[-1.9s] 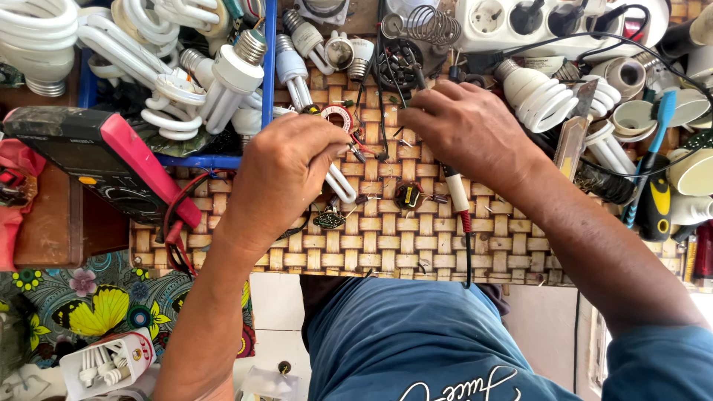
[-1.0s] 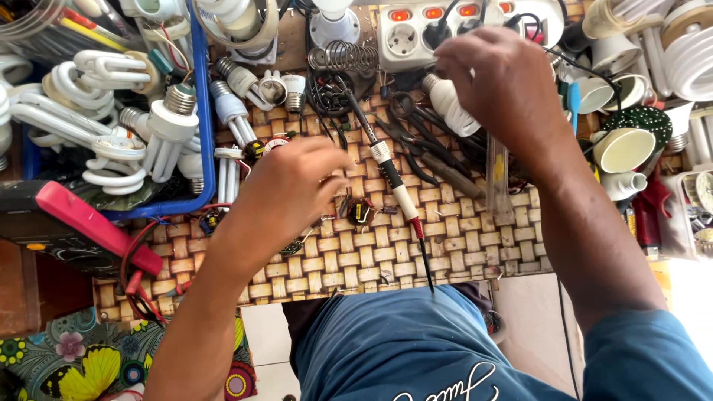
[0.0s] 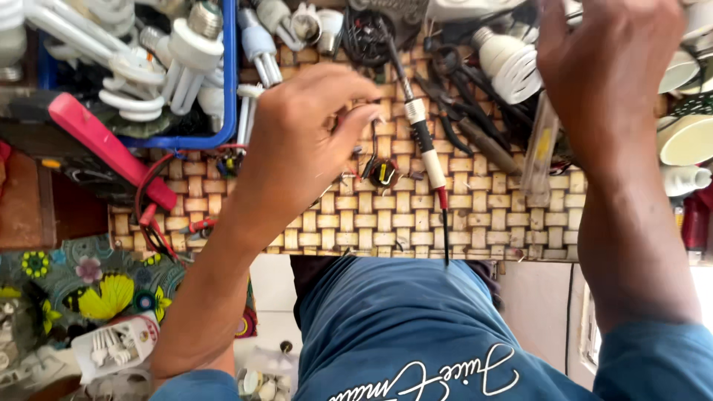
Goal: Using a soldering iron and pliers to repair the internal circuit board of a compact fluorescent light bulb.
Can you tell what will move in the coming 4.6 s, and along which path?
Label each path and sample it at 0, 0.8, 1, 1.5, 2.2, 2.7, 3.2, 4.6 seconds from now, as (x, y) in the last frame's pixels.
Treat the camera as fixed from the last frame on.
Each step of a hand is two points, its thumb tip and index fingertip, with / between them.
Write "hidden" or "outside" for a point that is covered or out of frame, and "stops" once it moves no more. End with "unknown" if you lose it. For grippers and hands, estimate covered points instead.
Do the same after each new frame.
round green circuit board with red wire: hidden (330, 152) (330, 141) (318, 125) (299, 102) (301, 93) (295, 92) (330, 155)
black alligator clip lead: (369, 166) (353, 154) (348, 139) (341, 115) (322, 106) (322, 106) (331, 166) (331, 166)
red alligator clip lead: (315, 116) (315, 116) (315, 116) (315, 116) hidden hidden (324, 86) hidden
left hand: (380, 107)/(378, 102) (313, 157)/(333, 137) (326, 165)/(336, 124) (324, 135)/(313, 112) (296, 118)/(281, 93) (296, 105)/(281, 69) (288, 107)/(284, 67) (328, 142)/(321, 125)
right hand: (528, 25)/(518, 29) (359, 159)/(349, 155) (352, 147)/(347, 133) (354, 108)/(341, 100) (321, 116)/(319, 97) (317, 117)/(320, 95) (326, 99)/(319, 75) (324, 111)/(325, 114)

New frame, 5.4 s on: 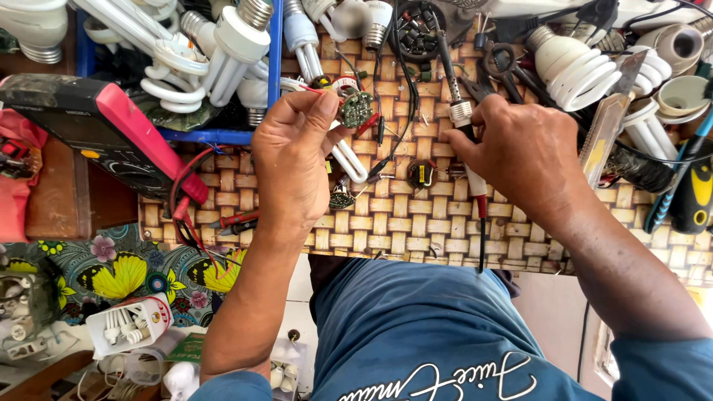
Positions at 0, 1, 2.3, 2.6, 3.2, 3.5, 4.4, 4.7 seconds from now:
round green circuit board with red wire: (355, 109) (335, 99) (339, 104) (337, 106) (335, 107) (339, 108) stops
soldering iron with black and white handle: (461, 114) (450, 133) (448, 132) (450, 133) (449, 137) stops
left hand: (328, 99)/(322, 103) (305, 83)/(306, 92) (317, 86)/(317, 96) (317, 85)/(316, 97) (317, 88)/(315, 96) (322, 89)/(320, 94) (322, 104)/(317, 101) (323, 109)/(320, 103)
right hand: (449, 135)/(485, 128) (442, 151)/(468, 128) (438, 156)/(466, 132) (439, 157)/(465, 133) stops

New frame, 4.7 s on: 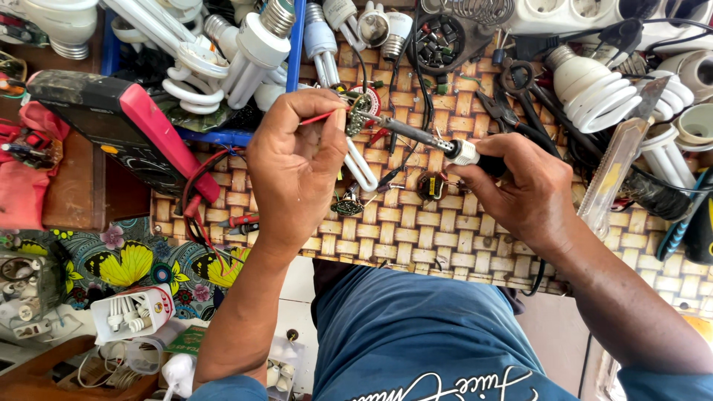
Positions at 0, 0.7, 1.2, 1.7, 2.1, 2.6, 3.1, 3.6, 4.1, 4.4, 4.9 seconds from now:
round green circuit board with red wire: (358, 114) (364, 136) (369, 140) (374, 140) (380, 149) (369, 132) (363, 123) (366, 117) (373, 122) stops
soldering iron with black and white handle: (463, 154) (475, 162) (478, 169) (475, 173) (476, 172) (466, 173) (463, 165) (462, 164) (475, 164) (474, 165) (469, 172)
left hand: (339, 118)/(337, 113) (339, 141)/(336, 138) (337, 143)/(335, 138) (350, 148)/(347, 143) (355, 162)/(351, 156) (348, 140)/(342, 137) (342, 126)/(338, 126) (345, 119)/(338, 121) (351, 126)/(342, 129) stops
right hand: (453, 174)/(480, 152) (468, 186)/(492, 156) (475, 188)/(492, 156) (469, 191)/(491, 163) (470, 192)/(488, 164) (466, 193)/(476, 167) (457, 185)/(471, 153) (454, 185)/(472, 151) (464, 183)/(483, 149) (465, 186)/(483, 153) (478, 188)/(473, 157)

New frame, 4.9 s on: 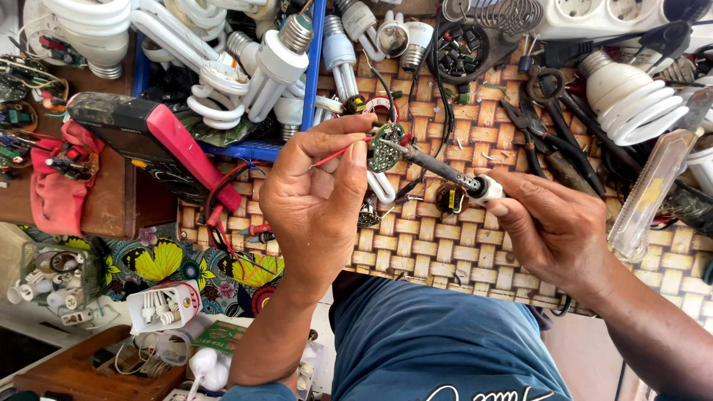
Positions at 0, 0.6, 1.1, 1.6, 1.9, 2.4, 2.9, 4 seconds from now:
round green circuit board with red wire: (385, 147) (380, 140) (380, 139) (377, 144) (379, 149) (378, 152) (370, 143) (375, 150)
left hand: (357, 149)/(353, 148) (358, 152)/(350, 155) (357, 155)/(348, 155) (355, 154)/(347, 154) (355, 154)/(350, 155) (355, 153)/(350, 150) (352, 157)/(344, 156) (350, 159)/(341, 166)
right hand: (495, 206)/(491, 173) (492, 208)/(484, 177) (489, 208)/(483, 177) (486, 206)/(486, 173) (483, 206)/(491, 171) (487, 199)/(506, 165) (476, 211)/(489, 175) (477, 205)/(500, 170)

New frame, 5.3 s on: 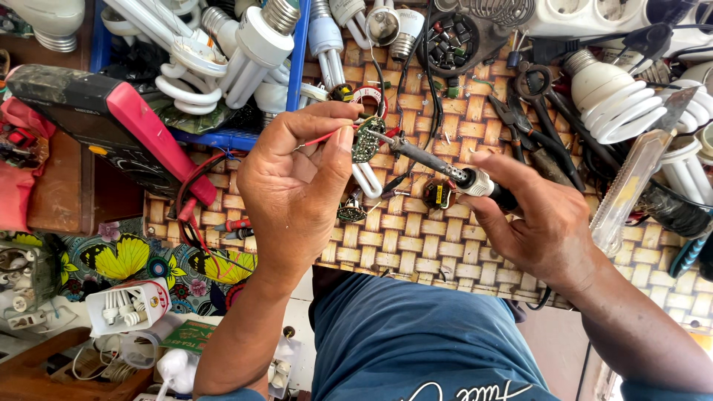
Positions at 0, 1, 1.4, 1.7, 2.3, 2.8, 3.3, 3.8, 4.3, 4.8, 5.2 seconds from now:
round green circuit board with red wire: (368, 139) (385, 107) (376, 93) (396, 101) (391, 99) (455, 97) (610, 94) (640, 71) (672, 59) (646, 62) (648, 68)
soldering iron with black and white handle: (477, 183) (505, 169) (506, 160) (508, 150) (532, 164) stops
black power plug with black cord: (648, 41) (648, 41) (648, 41) (648, 41) (648, 41) (648, 41) (648, 41) (648, 41) (648, 41) outside hidden
left hand: (344, 134)/(342, 130) (364, 93)/(358, 90) (354, 80)/(350, 81) (384, 88)/(377, 86) (381, 82)/(378, 80) (450, 79)/(447, 76) (605, 82)/(607, 82) (638, 59)/(642, 54) (667, 45)/(666, 44) (645, 48)/(640, 50) (648, 55)/(642, 56)
right hand: (470, 202)/(486, 158) (474, 190)/(491, 144) (478, 177)/(497, 140) (488, 158)/(511, 127) (402, 135)/(396, 101) (564, 120)/(545, 117) outside outside (696, 6)/outside outside outside/(695, 17)

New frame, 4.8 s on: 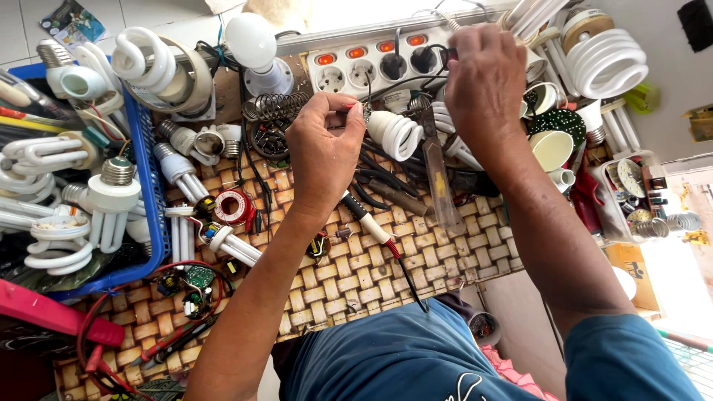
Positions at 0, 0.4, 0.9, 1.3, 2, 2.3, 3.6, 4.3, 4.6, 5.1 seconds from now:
round green circuit board with red wire: (365, 113) (368, 115) (369, 115) (370, 116) (369, 118) (369, 121) (239, 208) (271, 204) (287, 211) (270, 202)
soldering iron with black and white handle: (345, 196) (345, 196) (345, 196) (345, 196) (345, 196) (345, 196) (324, 196) (307, 194) stops
round black power plug with grey cord: (392, 66) (393, 67) (401, 54) (391, 52) (390, 67) (388, 69) (400, 83) hidden hidden hidden
left hand: (358, 106)/(358, 108) (362, 109)/(361, 110) (362, 110)/(362, 111) (362, 112)/(362, 112) (361, 113)/(361, 114) (361, 116)/(362, 116) (224, 207)/(222, 207) (255, 200)/(256, 198) (270, 207)/(272, 202) (254, 205)/(255, 203)
right hand: (450, 56)/(456, 45) (381, 59)/(407, 69) (394, 34)/(406, 45) (383, 35)/(398, 20) (388, 57)/(392, 53) (395, 59)/(395, 63) (331, 193)/(343, 191) (295, 214)/(296, 182) (283, 239)/(294, 190) (324, 193)/(332, 162)

